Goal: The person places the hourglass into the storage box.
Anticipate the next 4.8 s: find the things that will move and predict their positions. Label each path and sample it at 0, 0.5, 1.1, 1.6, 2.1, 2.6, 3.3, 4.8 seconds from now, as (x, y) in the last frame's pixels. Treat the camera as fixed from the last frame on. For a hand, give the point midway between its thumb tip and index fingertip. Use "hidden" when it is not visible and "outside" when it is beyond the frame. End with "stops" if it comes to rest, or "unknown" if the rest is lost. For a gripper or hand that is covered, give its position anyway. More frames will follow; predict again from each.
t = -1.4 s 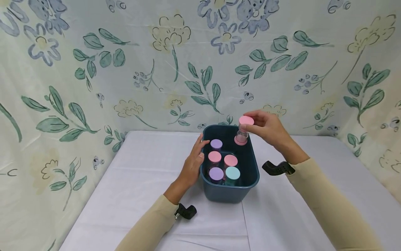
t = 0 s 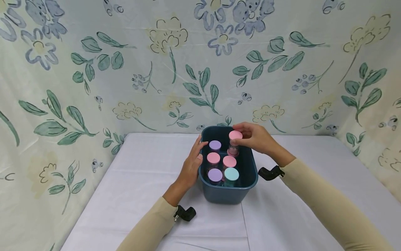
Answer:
pink hourglass: (234, 143) (234, 144) (233, 146) (231, 148) stops
right hand: (236, 135) (235, 136) (233, 139) (231, 143) stops

